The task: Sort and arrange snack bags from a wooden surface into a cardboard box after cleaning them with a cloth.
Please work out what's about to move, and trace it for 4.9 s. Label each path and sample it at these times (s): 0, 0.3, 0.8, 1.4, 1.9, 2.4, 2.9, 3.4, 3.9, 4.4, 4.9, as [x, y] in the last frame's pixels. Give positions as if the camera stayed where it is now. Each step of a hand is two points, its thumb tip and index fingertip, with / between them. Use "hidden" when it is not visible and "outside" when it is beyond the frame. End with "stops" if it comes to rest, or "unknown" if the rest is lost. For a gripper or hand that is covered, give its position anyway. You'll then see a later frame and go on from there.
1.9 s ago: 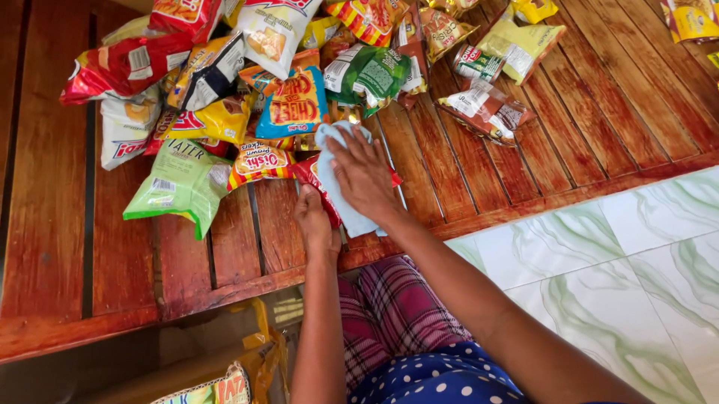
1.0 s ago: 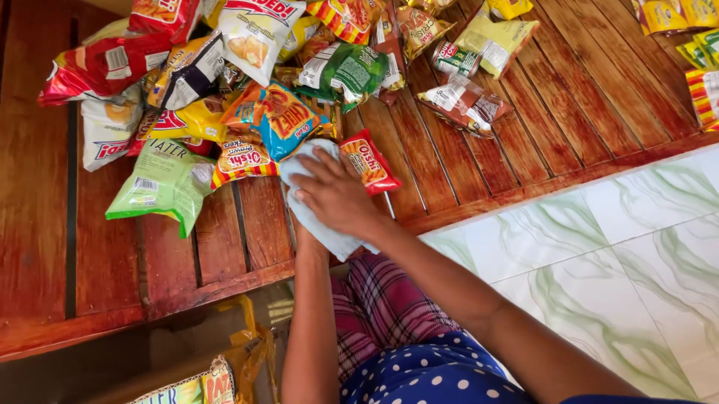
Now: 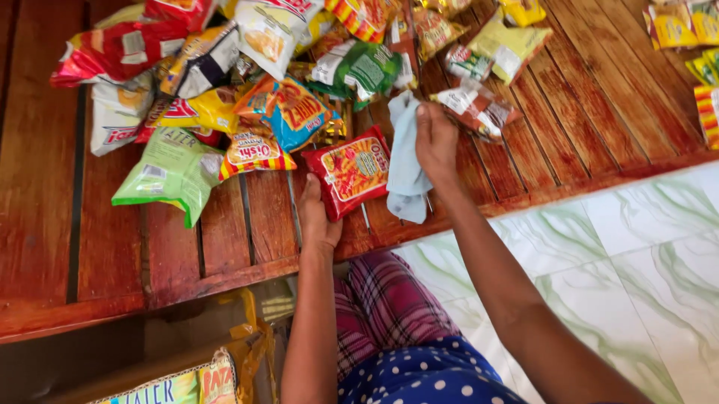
light blue cloth: [406, 157] [342, 192] [348, 207] [461, 166] [375, 176] [392, 173] [397, 158] [334, 159] [350, 112] [345, 169] [366, 164]
red Oishi prawn crackers bag: [351, 172] [368, 169] [367, 170] [367, 153] [370, 174] [373, 191] [373, 200] [376, 218] [388, 197] [398, 188] [363, 191]
left hand: [308, 176]/[324, 167] [288, 179]/[316, 156] [302, 176]/[325, 165] [379, 195]/[391, 171] [360, 190]/[337, 159] [373, 189]/[349, 162] [353, 166]/[354, 157] [340, 175]/[336, 168] [355, 173]/[328, 156] [345, 173]/[342, 161] [347, 175]/[334, 159]
right hand: [413, 116]/[407, 112] [321, 176]/[316, 154] [328, 206]/[335, 205] [508, 104]/[482, 129] [371, 169]/[371, 142] [393, 155]/[391, 142] [423, 127]/[416, 121] [329, 145]/[348, 143] [360, 95]/[366, 94] [343, 186]/[341, 165] [374, 166]/[370, 146]

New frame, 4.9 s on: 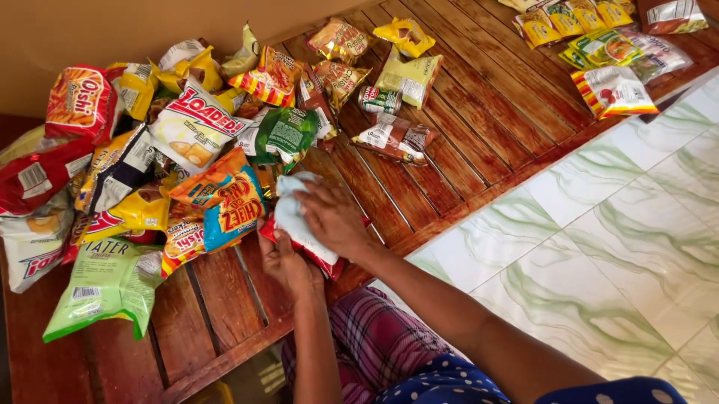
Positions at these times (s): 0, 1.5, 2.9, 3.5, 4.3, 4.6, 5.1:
light blue cloth: [295, 213] [296, 206] [280, 229] [322, 183] [293, 124] stops
red Oishi prawn crackers bag: [301, 239] [294, 244] [323, 255] [314, 242] [283, 251] [289, 255] [287, 255]
left hand: [280, 229]/[265, 217] [275, 241]/[258, 239] [306, 255]/[270, 232] [312, 250]/[249, 231] [250, 242]/[253, 234] [262, 238]/[254, 231] [249, 241]/[253, 246]
right hand: [303, 214]/[296, 196] [297, 209]/[291, 196] [276, 236]/[275, 224] [320, 170]/[323, 166] [283, 215]/[277, 203] [290, 220]/[289, 215] [296, 209]/[297, 223]

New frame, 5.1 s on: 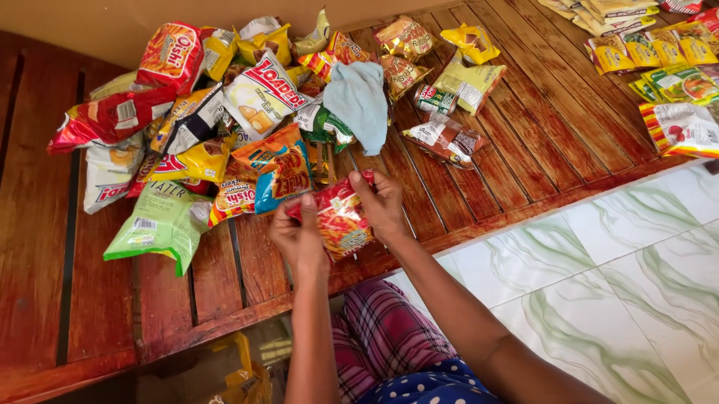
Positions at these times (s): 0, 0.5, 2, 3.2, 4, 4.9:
red Oishi prawn crackers bag: [337, 217] [325, 193] [337, 215] [326, 207] [325, 208] [344, 204]
left hand: [306, 196]/[308, 202] [266, 203]/[275, 194] [287, 214]/[298, 225] [275, 215]/[291, 218] [275, 216]/[291, 218] [269, 217]/[290, 204]
right hand: [353, 175]/[351, 190] [378, 179]/[363, 180] [373, 179]/[379, 196] [365, 191]/[362, 196] [364, 193]/[362, 200] [369, 188]/[369, 163]

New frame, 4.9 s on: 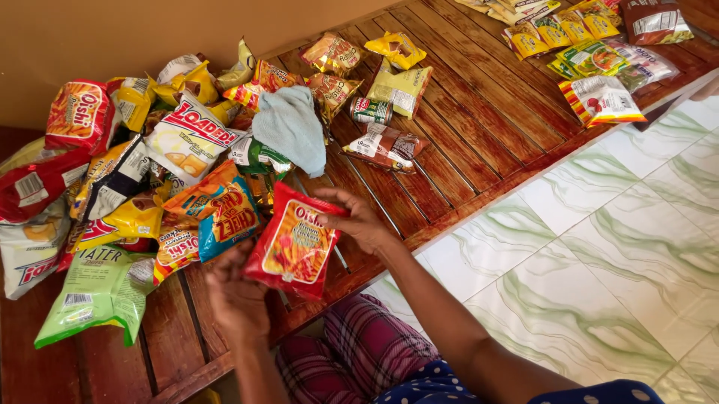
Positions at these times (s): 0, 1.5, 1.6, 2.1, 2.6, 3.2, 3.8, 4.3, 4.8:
red Oishi prawn crackers bag: [295, 241] [305, 261] [306, 260] [305, 251] [294, 243] [300, 245] [312, 255] [313, 260] [314, 265]
left hand: [216, 273]/[239, 254] [258, 236]/[267, 234] [259, 237]/[266, 232] [254, 233]/[263, 227] [266, 237]/[260, 228] [285, 244]/[268, 233] [275, 237]/[278, 237] [272, 235]/[279, 238] [267, 238]/[278, 242]
right hand: [318, 221]/[315, 194] [304, 210]/[302, 223] [305, 210]/[303, 226] [307, 206]/[305, 220] [299, 220]/[297, 208] [300, 222]/[300, 216] [298, 224]/[299, 220] [296, 213]/[304, 218] [299, 211]/[304, 223]

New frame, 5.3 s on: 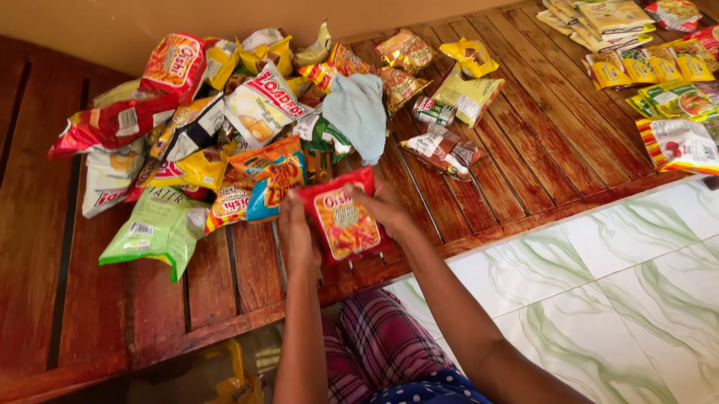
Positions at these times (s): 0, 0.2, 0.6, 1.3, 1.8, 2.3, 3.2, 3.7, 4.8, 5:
red Oishi prawn crackers bag: [345, 217] [340, 201] [281, 193] [224, 183] [207, 197] [35, 284] outside outside outside outside
left hand: [293, 194]/[304, 188] [305, 190]/[313, 185] [247, 200]/[263, 194] [187, 209]/[150, 210] [147, 217]/[140, 210] outside outside outside outside outside
right hand: [345, 188]/[347, 186] [345, 171]/[347, 165] [321, 190]/[314, 167] [269, 185]/[265, 172] [248, 183]/[242, 172] [102, 243]/[86, 235] outside outside outside outside

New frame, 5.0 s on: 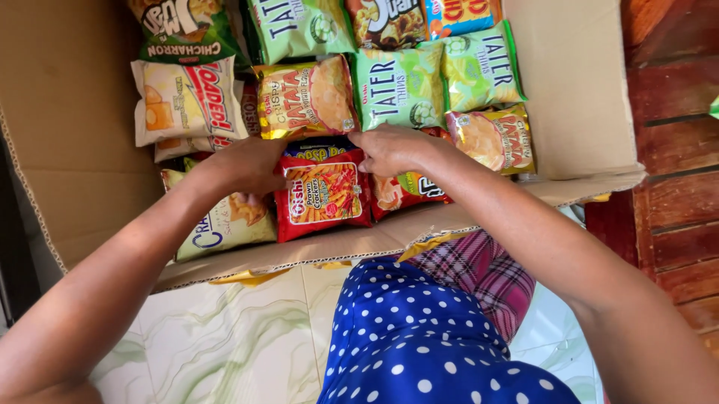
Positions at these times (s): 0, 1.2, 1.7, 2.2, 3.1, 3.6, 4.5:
left hand: [281, 184]/[280, 166] outside outside outside outside outside outside
right hand: [362, 173]/[357, 151] outside outside outside outside outside outside

